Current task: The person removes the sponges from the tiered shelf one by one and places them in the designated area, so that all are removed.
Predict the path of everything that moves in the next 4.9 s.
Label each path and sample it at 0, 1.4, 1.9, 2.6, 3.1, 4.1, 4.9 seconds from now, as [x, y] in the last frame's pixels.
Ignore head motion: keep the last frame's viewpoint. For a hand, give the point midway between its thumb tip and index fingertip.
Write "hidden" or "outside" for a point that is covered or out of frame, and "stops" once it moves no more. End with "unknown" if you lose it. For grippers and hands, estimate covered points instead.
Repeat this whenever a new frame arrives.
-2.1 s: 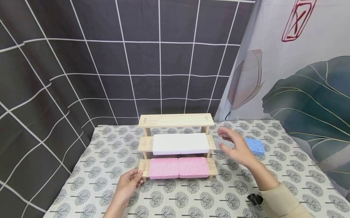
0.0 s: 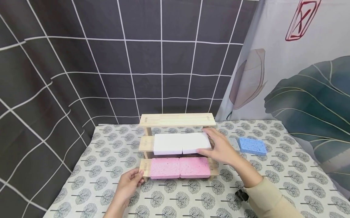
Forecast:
white sponge: [196, 142] [207, 142] [212, 142] [219, 142] [225, 142] [235, 143] [234, 151]
right hand: [202, 140] [214, 143] [219, 143] [225, 143] [231, 144] [242, 144] [241, 152]

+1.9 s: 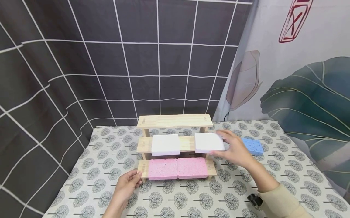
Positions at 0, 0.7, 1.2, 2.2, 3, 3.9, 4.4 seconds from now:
white sponge: [209, 142] [216, 142] [221, 142] [232, 143] [231, 150] [230, 157] [229, 161]
right hand: [216, 143] [222, 143] [228, 144] [239, 144] [238, 152] [236, 158] [235, 160]

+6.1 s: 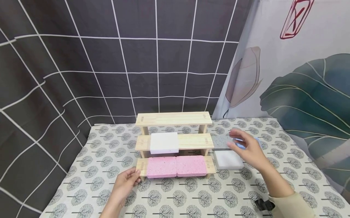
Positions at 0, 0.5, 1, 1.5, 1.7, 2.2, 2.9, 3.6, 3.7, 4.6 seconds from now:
right hand: [232, 138] [227, 138] [220, 139] [211, 139] [207, 138] [195, 139] [183, 139] [177, 140] [176, 140] [170, 141]

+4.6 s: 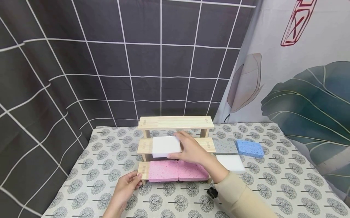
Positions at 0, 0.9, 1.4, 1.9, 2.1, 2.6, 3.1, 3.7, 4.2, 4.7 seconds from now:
white sponge: [167, 147] [172, 144] [178, 144] [185, 144] [186, 145] [189, 144] [193, 146] [199, 146] [203, 147] [207, 147]
right hand: [172, 144] [177, 144] [183, 144] [190, 143] [192, 144] [195, 144] [198, 145] [206, 145] [208, 146] [212, 147]

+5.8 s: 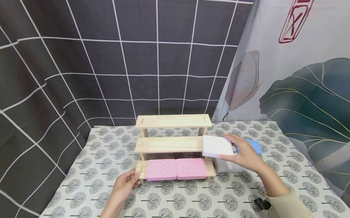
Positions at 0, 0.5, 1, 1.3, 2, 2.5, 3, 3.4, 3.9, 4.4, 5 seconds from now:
white sponge: [218, 147] [227, 151] [236, 151] [242, 155] [248, 158] [254, 161] [259, 161] [260, 161] [260, 163] stops
right hand: [224, 147] [231, 149] [239, 150] [243, 151] [250, 157] [254, 160] [262, 160] [266, 161] [265, 163] [265, 156] [254, 145]

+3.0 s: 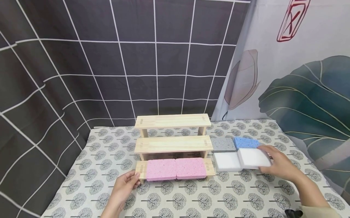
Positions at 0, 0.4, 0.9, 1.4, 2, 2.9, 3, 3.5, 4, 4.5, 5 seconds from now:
right hand: [261, 159] [265, 160] [264, 162] [264, 154] [253, 144] [238, 145] [236, 146] [231, 148] [228, 151] [221, 154] [215, 157]

